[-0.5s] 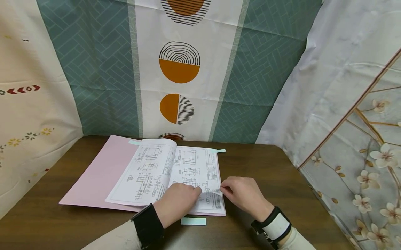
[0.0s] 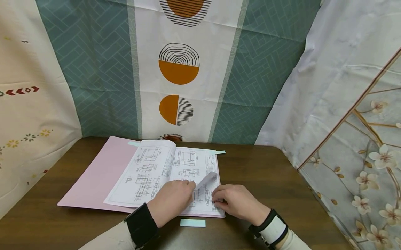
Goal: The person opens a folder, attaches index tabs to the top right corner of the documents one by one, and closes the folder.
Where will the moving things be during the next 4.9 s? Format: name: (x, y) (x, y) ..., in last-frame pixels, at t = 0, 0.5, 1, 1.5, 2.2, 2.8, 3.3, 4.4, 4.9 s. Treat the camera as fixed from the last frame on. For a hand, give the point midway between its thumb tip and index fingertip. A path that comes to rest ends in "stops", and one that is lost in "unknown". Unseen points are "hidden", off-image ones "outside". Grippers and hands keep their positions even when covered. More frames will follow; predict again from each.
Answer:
white technical drawing page: (194, 170) (187, 165) (172, 158) (163, 161) (147, 167) (143, 172) stops
left hand: (189, 194) (169, 186) (152, 189) (149, 193) (165, 188) (169, 187) (166, 186) (177, 189) (186, 214)

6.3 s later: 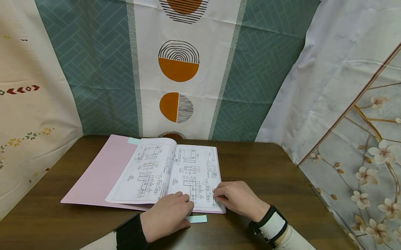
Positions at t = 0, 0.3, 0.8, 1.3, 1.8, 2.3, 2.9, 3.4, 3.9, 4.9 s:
pad of light blue index tabs: (196, 219) (197, 220) (198, 210) (197, 189) (197, 183) stops
left hand: (186, 222) (186, 222) (187, 212) (187, 192) (187, 186) (190, 186) (191, 184) stops
right hand: (213, 200) (213, 200) (213, 200) (211, 189) (199, 185) (199, 187) (200, 184) (201, 182) stops

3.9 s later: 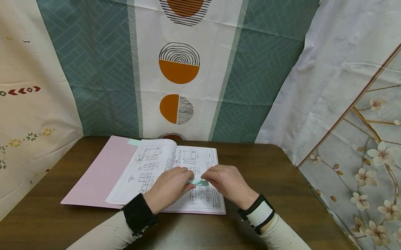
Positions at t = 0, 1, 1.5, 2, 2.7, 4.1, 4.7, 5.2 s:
pad of light blue index tabs: (198, 183) (198, 182) (201, 186) (200, 191) (197, 196) (199, 219) stops
single light blue index tab: hidden hidden (198, 182) (197, 183) (207, 169) (207, 171) (209, 169) (215, 159)
left hand: (192, 186) (193, 186) (194, 189) (194, 193) (191, 198) (189, 222) (182, 194) (181, 196)
right hand: (202, 182) (201, 182) (202, 181) (203, 179) (210, 170) (210, 172) (212, 171) (217, 161)

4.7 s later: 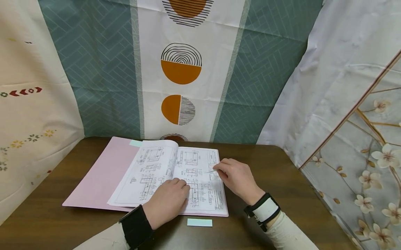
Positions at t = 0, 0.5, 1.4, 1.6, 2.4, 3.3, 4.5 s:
single light blue index tab: (211, 171) (216, 160) (215, 150) stops
left hand: (184, 196) (183, 197) (184, 197) (185, 197) (185, 197) (188, 190) (214, 161)
right hand: (214, 173) (219, 162) (217, 151) (218, 151) (219, 153) (218, 156) (219, 156)

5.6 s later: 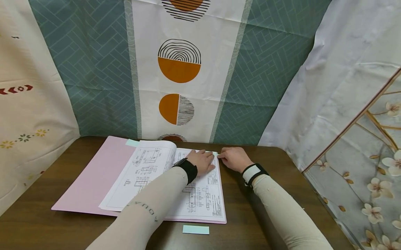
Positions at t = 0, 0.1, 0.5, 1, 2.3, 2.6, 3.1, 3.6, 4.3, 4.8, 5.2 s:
left hand: (213, 162) (212, 161) (209, 161) (202, 168) (194, 207) (193, 212) (194, 214) (196, 212) (197, 213) (196, 213) (193, 210)
right hand: (218, 158) (218, 159) (218, 159) (218, 163) (220, 191) (220, 197) (220, 198) (220, 196) (220, 196) (220, 197) (221, 194)

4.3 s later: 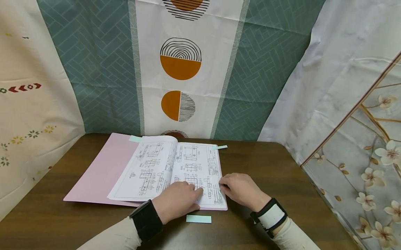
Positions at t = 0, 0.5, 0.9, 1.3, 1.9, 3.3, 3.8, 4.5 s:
white technical drawing page: (197, 173) (197, 173) (197, 171) (198, 170) (197, 168) (179, 158) (165, 159) (152, 163)
single light blue index tab: (220, 147) (220, 147) (220, 147) (220, 147) (220, 147) (196, 127) (159, 134) (149, 134)
left hand: (197, 203) (197, 203) (194, 200) (195, 196) (196, 195) (163, 170) (151, 180) (174, 185)
right hand: (219, 188) (220, 189) (220, 186) (220, 183) (220, 181) (211, 195) stops

